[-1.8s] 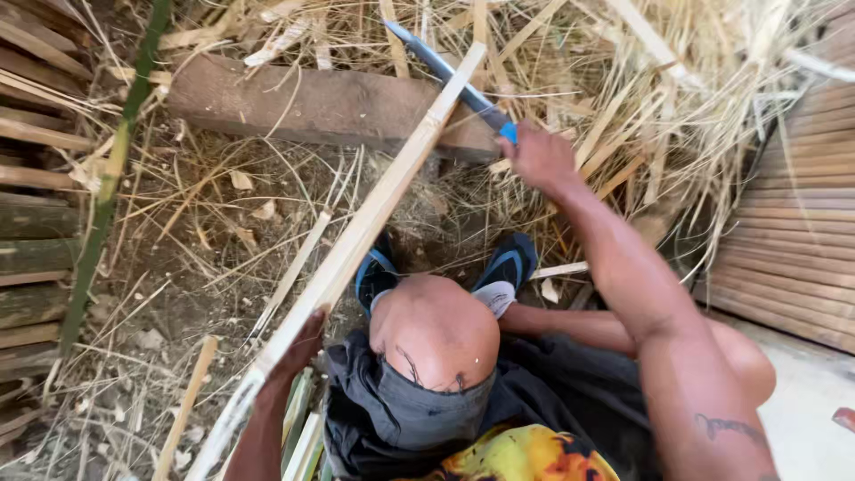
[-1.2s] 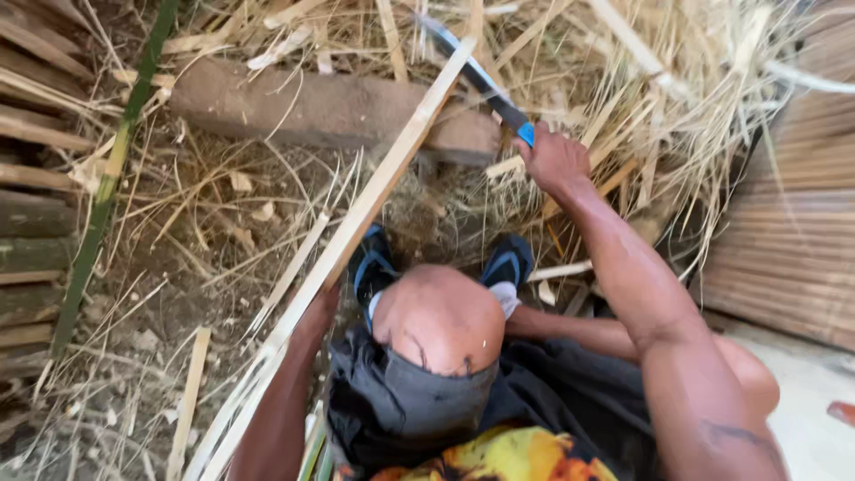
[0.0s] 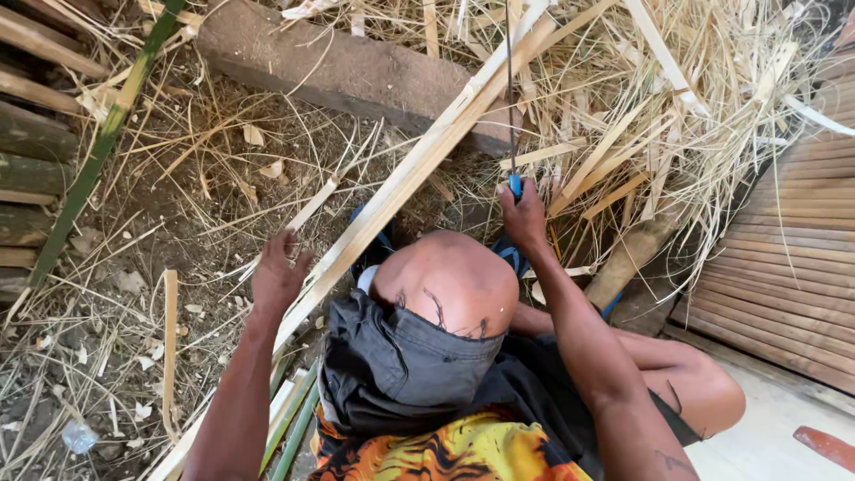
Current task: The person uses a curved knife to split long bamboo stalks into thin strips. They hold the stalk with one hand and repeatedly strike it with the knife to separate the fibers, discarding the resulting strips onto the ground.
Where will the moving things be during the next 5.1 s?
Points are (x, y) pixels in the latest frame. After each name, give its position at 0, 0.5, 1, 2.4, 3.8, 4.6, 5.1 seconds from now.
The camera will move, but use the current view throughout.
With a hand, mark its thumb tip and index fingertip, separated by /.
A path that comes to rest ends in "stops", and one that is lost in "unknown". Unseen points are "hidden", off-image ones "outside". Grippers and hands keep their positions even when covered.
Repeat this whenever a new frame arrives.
blue-handled machete: (512, 107) (649, 103) (452, 103) (450, 110) (386, 105) (469, 67) (458, 87)
thin pale bamboo strip: (361, 220) (317, 227) (366, 159) (362, 199) (423, 166) (392, 141) (381, 112)
left hand: (308, 254)/(288, 238) (297, 236)/(302, 241) (370, 155)/(368, 148) (355, 222)/(346, 215) (483, 133)/(490, 113) (336, 185)/(330, 175) (374, 122)/(374, 144)
right hand: (501, 187)/(513, 189) (607, 142)/(592, 157) (471, 191)/(472, 187) (459, 190)/(455, 195) (415, 174)/(414, 191) (480, 89)/(462, 105) (457, 170)/(463, 153)

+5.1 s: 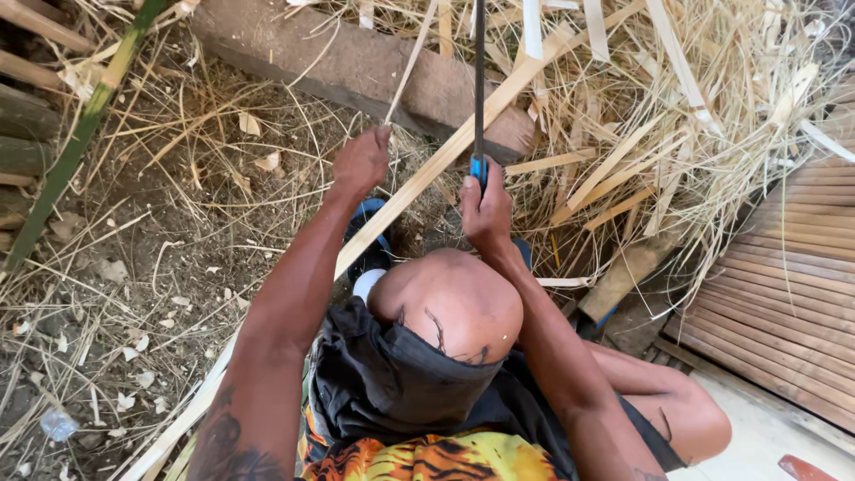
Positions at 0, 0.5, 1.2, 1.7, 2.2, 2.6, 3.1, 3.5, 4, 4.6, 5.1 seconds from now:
blue-handled machete: (480, 94) (427, 106) (422, 104) (437, 117) (464, 129) (464, 130) (433, 129) (381, 201) (470, 100) (439, 112) (466, 105)
long bamboo slat with green back: (358, 244) (358, 244) (358, 244) (358, 244) (358, 244) (328, 216) (332, 213) (338, 223) (332, 231) (337, 220) (334, 231)
thin pale bamboo strip: (394, 110) (321, 167) (298, 152) (238, 136) hidden hidden hidden hidden hidden hidden hidden
left hand: (387, 121)/(384, 143) (332, 166)/(307, 156) (331, 184)/(285, 136) (249, 174)/(235, 144) unknown
right hand: (471, 180)/(478, 162) (445, 179)/(451, 182) (440, 185)/(447, 190) (448, 193)/(454, 203) (468, 207)/(475, 213) (465, 213)/(476, 195) (459, 205)/(479, 203) (441, 211)/(460, 189) (492, 170)/(513, 165) (487, 191)/(505, 183) (489, 173)/(511, 172)

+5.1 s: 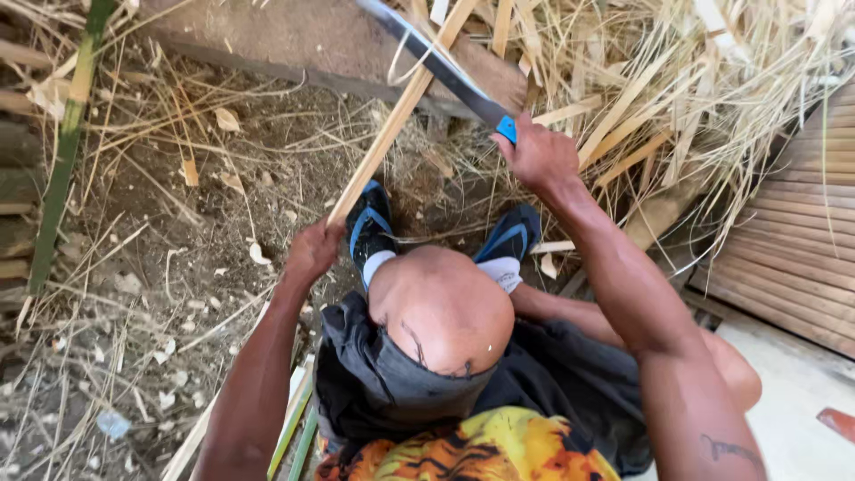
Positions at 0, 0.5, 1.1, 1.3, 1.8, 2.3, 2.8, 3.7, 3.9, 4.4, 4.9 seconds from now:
blue-handled machete: (448, 73) (504, 56) (410, 107) (389, 143) (385, 117) (406, 88) (539, 27) (447, 4) (426, 21) (388, 148) (450, 73)
long bamboo slat with green back: (326, 230) (323, 235) (322, 227) (329, 223) (310, 223) (297, 237) (293, 241) (178, 321) (144, 312) (34, 101) (252, 131)
left hand: (337, 218)/(339, 230) (339, 239)/(318, 222) (334, 218)/(325, 209) (347, 205)/(339, 207) (324, 218)/(316, 225) (303, 226)/(301, 216) (328, 245)/(312, 228) (286, 173)/(246, 133) (269, 181)/(213, 129) (261, 126)/(185, 89) (284, 171)/(248, 148)
right hand: (481, 147)/(506, 141) (529, 128)/(544, 127) (471, 171)/(493, 165) (439, 208)/(461, 194) (456, 182)/(476, 171) (471, 164)/(490, 158) (549, 89)/(566, 100) (498, 98)/(512, 79) (486, 130)/(493, 116) (448, 205)/(462, 189) (466, 173)/(484, 170)

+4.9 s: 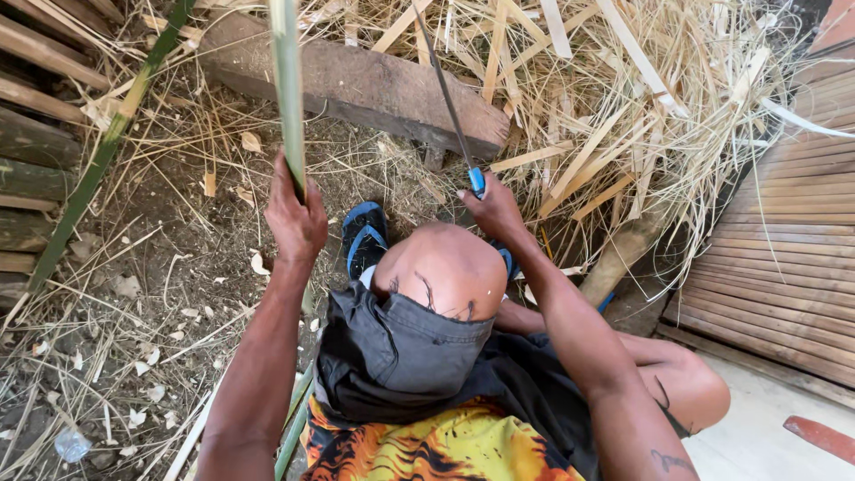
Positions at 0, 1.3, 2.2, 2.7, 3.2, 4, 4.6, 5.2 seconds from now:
blue-handled machete: (452, 110) (380, 150) (428, 78) (359, 186) (385, 176) (405, 120) (391, 122) (412, 100)
long bamboo slat with green back: (291, 127) (330, 221) (313, 234) (311, 237) (298, 264) (318, 251) (328, 241) (334, 230)
left hand: (305, 174)/(278, 151) (334, 221)/(325, 231) (316, 230)/(308, 227) (316, 238)/(315, 243) (300, 254)/(297, 254) (324, 254)/(313, 255) (340, 234)/(337, 242) (366, 153)/(365, 155)
right hand: (461, 193)/(477, 193) (439, 197)/(458, 193) (464, 135)/(489, 132) (435, 180)/(456, 171) (458, 165)/(476, 165) (475, 158)/(492, 155) (442, 185)/(463, 178) (450, 147)/(475, 149)

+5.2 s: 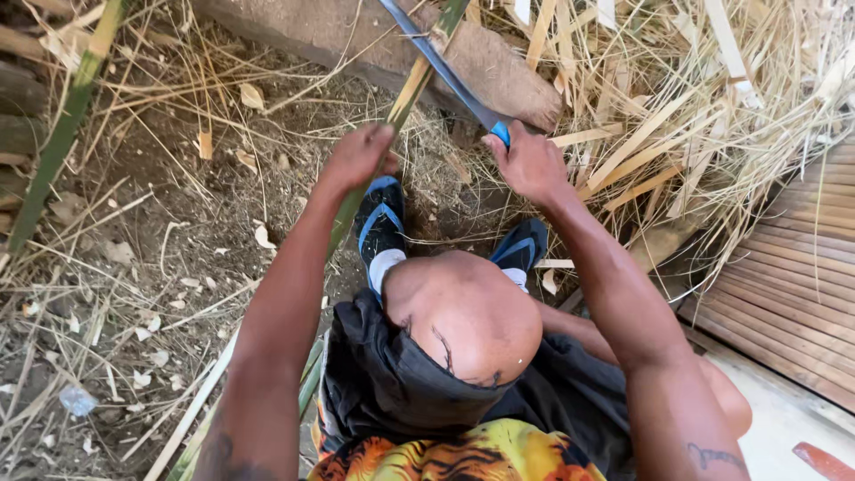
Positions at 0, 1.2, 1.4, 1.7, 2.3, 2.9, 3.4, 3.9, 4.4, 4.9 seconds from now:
blue-handled machete: (448, 73) (376, 146) (449, 70) (448, 80) (499, 62) (392, 136) (523, 60) (472, 67) (562, 42) (510, 56)
long bamboo slat with green back: (347, 216) (318, 219) (315, 227) (311, 231) (313, 230) (322, 228) (322, 229) (342, 210) (317, 224) (318, 223)
left hand: (389, 134)/(386, 131) (330, 203)/(324, 208) (320, 217)/(315, 219) (314, 225)/(308, 237) (327, 224)/(322, 227) (332, 216)/(331, 198) (400, 160)/(379, 120) (368, 177)/(364, 161) (336, 220)/(335, 220) (333, 222)/(319, 204)
right hand: (487, 136)/(514, 138) (458, 184)/(483, 176) (480, 150)/(507, 150) (506, 158)/(522, 153) (506, 130)/(529, 137) (469, 175)/(493, 164) (540, 116)/(551, 124) (497, 146)/(518, 150) (557, 107)/(572, 113) (529, 121)/(545, 131)

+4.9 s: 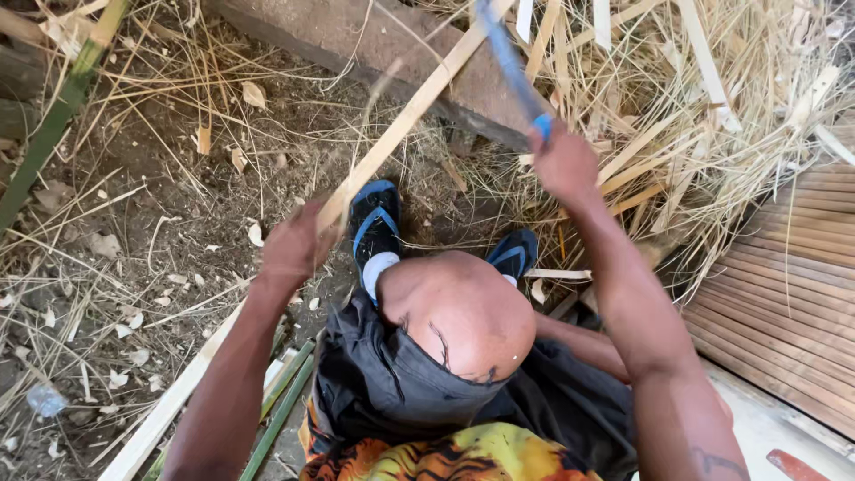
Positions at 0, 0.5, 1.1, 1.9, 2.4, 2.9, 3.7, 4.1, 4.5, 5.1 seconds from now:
blue-handled machete: (513, 69) (402, 161) (441, 110) (453, 92) (390, 193) (398, 177) (397, 179) (451, 106) (522, 82) (513, 78)
long bamboo slat with green back: (318, 224) (330, 226) (336, 219) (353, 211) (333, 220) (324, 219) (340, 225) (342, 224) (344, 221) (359, 209)
left hand: (333, 223)/(320, 206) (339, 223)/(328, 212) (348, 200)/(339, 200) (411, 135)/(418, 137) (345, 218)/(338, 219) (333, 210)/(326, 220) (349, 227)/(348, 233) (343, 227)/(341, 223) (355, 217)/(348, 206) (387, 180)/(383, 179)
right hand: (529, 133)/(544, 142) (488, 179)/(509, 175) (475, 192)/(496, 188) (492, 169)/(515, 164) (475, 205)/(490, 201) (484, 194)/(499, 192) (485, 187)/(509, 186) (514, 179)/(525, 174) (546, 150)/(573, 154) (531, 147)/(553, 156)

